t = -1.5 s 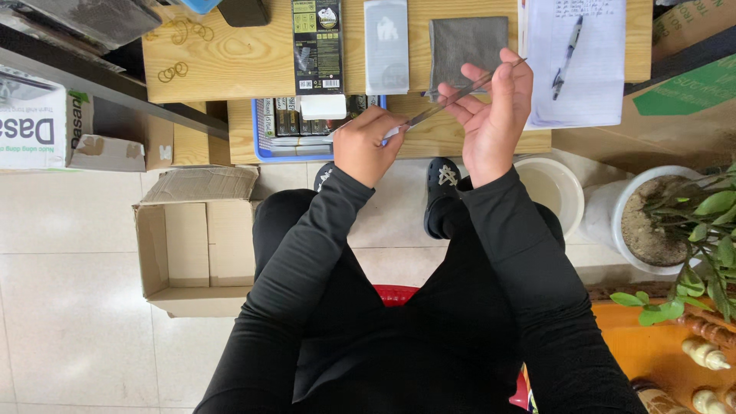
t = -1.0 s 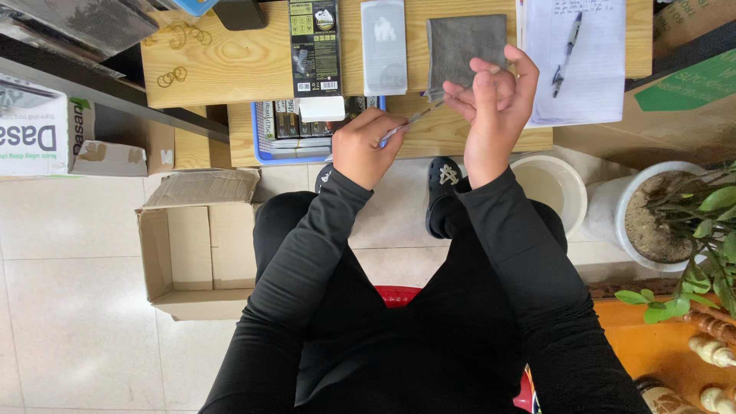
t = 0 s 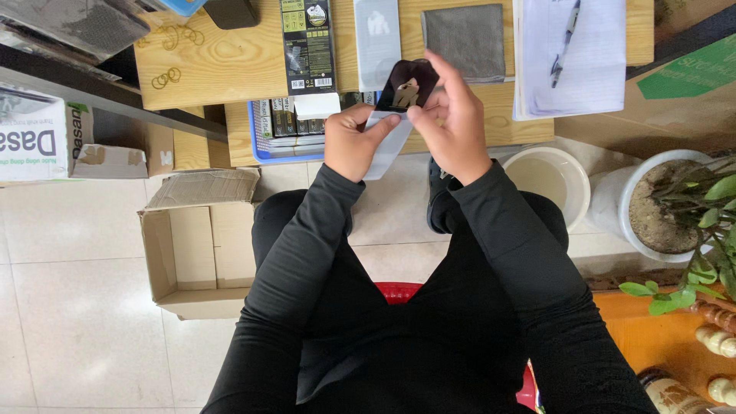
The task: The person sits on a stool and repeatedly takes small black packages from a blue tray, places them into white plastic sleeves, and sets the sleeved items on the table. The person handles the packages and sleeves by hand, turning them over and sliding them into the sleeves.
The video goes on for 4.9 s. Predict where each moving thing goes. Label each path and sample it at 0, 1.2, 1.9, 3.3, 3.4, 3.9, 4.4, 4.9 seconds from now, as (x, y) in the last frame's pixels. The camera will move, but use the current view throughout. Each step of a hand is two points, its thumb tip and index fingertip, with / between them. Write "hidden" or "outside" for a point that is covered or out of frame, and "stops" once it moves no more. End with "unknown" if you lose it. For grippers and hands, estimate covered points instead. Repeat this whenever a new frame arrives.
white plastic sleeve: (385, 144) (384, 142) (388, 148) (432, 123) (434, 122) (375, 94) (295, 36) (302, 39)
left hand: (395, 117)/(383, 133) (376, 100)/(375, 98) (403, 128)/(400, 119) (429, 133)/(415, 138) (434, 138)/(414, 140) (379, 106)/(367, 103) (304, 56)/(285, 30) (346, 63)/(354, 79)
right hand: (413, 109)/(428, 55) (413, 120)/(409, 99) (405, 113)/(404, 107) (450, 63)/(442, 83) (453, 64)/(448, 80) (457, 69)/(468, 47) (408, 89)/(416, 118) (393, 94)/(399, 100)

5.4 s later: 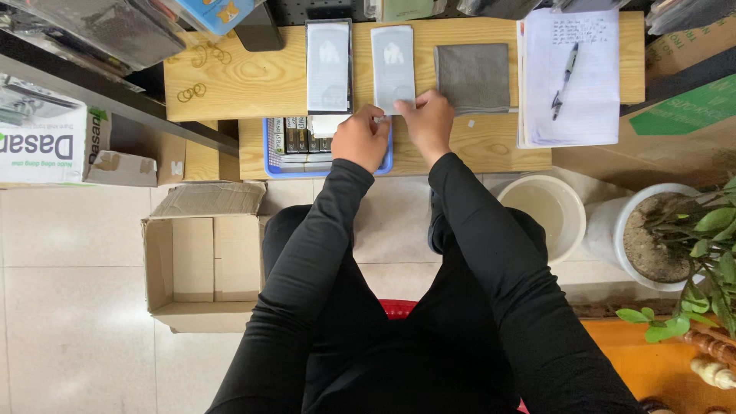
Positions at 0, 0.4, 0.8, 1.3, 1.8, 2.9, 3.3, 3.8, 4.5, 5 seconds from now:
white plastic sleeve: (393, 69) (414, 78) (382, 119) (393, 121) (387, 120) (452, 198) (457, 203) (460, 215) (435, 207) (409, 167)
black glass screen protector: hidden hidden hidden hidden hidden (455, 138) (460, 136) (468, 131) (436, 170) (405, 168)
left hand: (387, 124)/(382, 118) (370, 108)/(367, 106) (341, 88)/(419, 100) (347, 100)/(424, 122) (350, 96)/(418, 114) (406, 155)/(476, 206) (410, 173)/(471, 214) (412, 188)/(471, 221) (403, 161)/(463, 187) (375, 141)/(435, 154)
right hand: (396, 106)/(414, 107) (412, 111)/(416, 120) (400, 165)/(395, 166) (388, 160)/(386, 169) (382, 171)/(386, 186) (497, 142)/(443, 103) (507, 134)/(458, 96) (520, 117)/(471, 81) (485, 120)/(452, 96) (438, 149)/(443, 96)

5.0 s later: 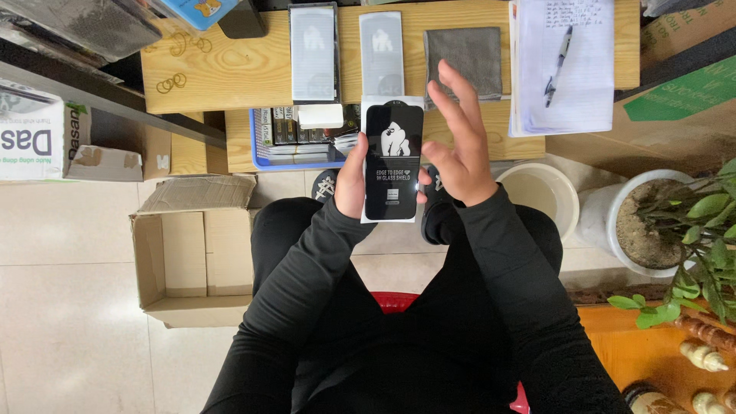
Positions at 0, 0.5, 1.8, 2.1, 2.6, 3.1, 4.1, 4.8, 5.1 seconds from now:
white plastic sleeve: (391, 161) (367, 144) (340, 125) (358, 144) (391, 166) (343, 127) (389, 161) (378, 152) (372, 151)
black glass screen protector: (392, 160) (373, 142) (347, 125) (370, 139) (401, 169) (353, 126) (398, 162) (386, 150) (379, 145)
left hand: (360, 131)/(424, 145) (330, 114)/(378, 105) (308, 106)/(364, 102) (335, 116)/(376, 110) (381, 142)/(423, 164) (319, 109)/(369, 105) (377, 135)/(423, 166) (354, 132)/(408, 141) (345, 124)/(403, 132)
right hand: (425, 140)/(429, 84) (375, 193)/(350, 143) (350, 231)/(328, 189) (367, 203)/(340, 168) (426, 160)/(400, 110) (366, 229)/(333, 189) (420, 148)/(410, 92) (418, 147)/(418, 86) (413, 153)/(410, 88)

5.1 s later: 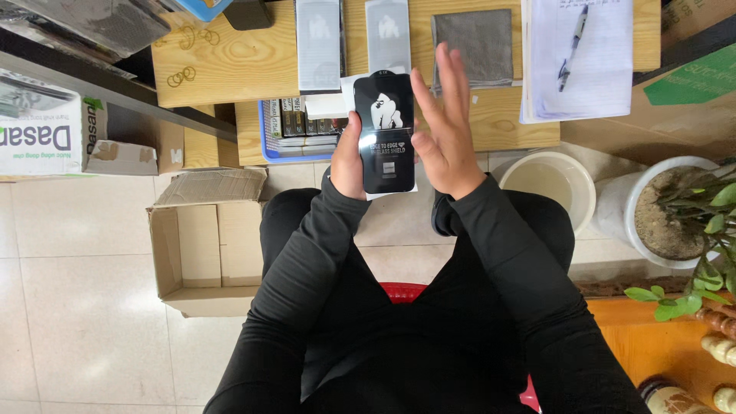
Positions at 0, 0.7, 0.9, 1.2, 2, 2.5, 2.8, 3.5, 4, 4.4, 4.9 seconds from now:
white plastic sleeve: (378, 138) (330, 104) (318, 102) (354, 117) (336, 109) (330, 109) (338, 115) (336, 115) (334, 121) stops
black glass screen protector: (385, 132) (333, 99) (319, 95) (359, 110) (342, 106) (329, 100) (341, 105) (340, 105) (348, 111) (331, 107) (334, 108)
left hand: (351, 111)/(410, 118) (294, 84)/(354, 64) (279, 83)/(320, 51) (321, 90)/(380, 75) (301, 92)/(368, 70) (283, 89)/(324, 61) (299, 90)/(336, 70) (297, 92)/(334, 69) (312, 92)/(340, 77) (291, 89)/(339, 75) (294, 88)/(346, 77)
right hand: (419, 139)/(416, 72) (396, 169)/(368, 131) (397, 176)/(363, 147) (427, 134)/(411, 83) (418, 143)/(375, 121) (383, 193)/(357, 148) (376, 200)/(352, 151) (384, 193)/(363, 146) (380, 210)/(357, 163) (391, 199)/(365, 156) (389, 199)/(365, 156)

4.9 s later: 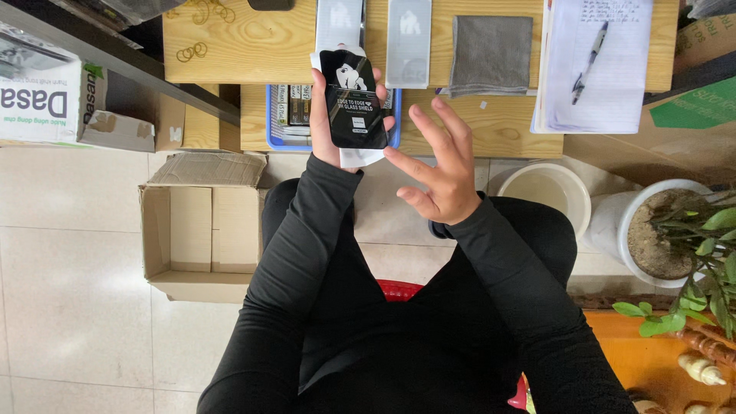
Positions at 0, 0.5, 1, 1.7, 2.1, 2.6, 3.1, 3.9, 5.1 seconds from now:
white plastic sleeve: (348, 108) (361, 114) (403, 147) (373, 119) (405, 150) (412, 129) (413, 126) (407, 131) (404, 141)
black glass screen protector: (353, 99) (381, 112) (418, 165) (390, 121) (421, 160) (418, 162) (426, 125) (456, 142) (454, 138)
left hand: (315, 75)/(369, 68) (368, 87)/(366, 56) (425, 144)/(427, 99) (389, 98)/(389, 68) (429, 145)/(438, 99) (429, 153)/(423, 80) (441, 158)/(417, 80) (424, 122)/(426, 95) (424, 126)/(427, 111)
right hand: (406, 196)/(384, 150) (404, 212)/(376, 170) (447, 160)/(414, 120) (408, 189)/(380, 154) (449, 153)/(419, 113) (462, 133)/(447, 82) (424, 139)/(429, 89) (508, 109)/(446, 89) (507, 100)/(442, 81)

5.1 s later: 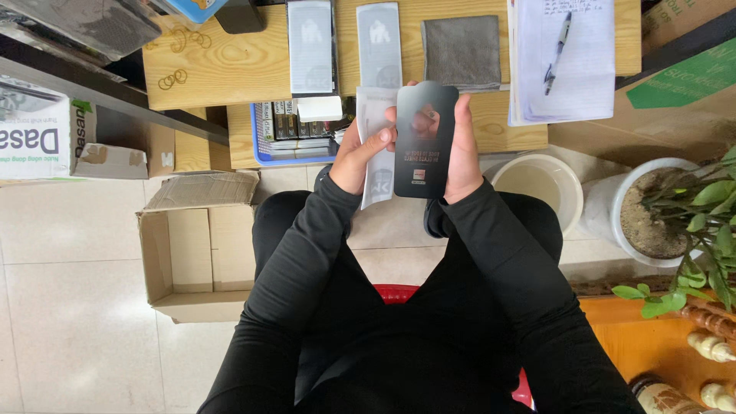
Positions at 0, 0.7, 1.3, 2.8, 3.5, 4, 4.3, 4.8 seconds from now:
white plastic sleeve: (377, 146) (381, 152) (392, 128) (380, 156) stops
black glass screen protector: (425, 139) (426, 139) (408, 120) (392, 141) stops
left hand: (394, 130)/(397, 115) (391, 128)/(401, 130) (420, 154)/(403, 97) (360, 120)/(419, 130) (360, 115)/(415, 112) (358, 118)/(415, 121) stops
right hand: (470, 97)/(408, 85) (471, 98)/(410, 86) (420, 111)/(427, 73) (419, 128)/(423, 88) (425, 115)/(426, 83) (423, 124)/(425, 88) stops

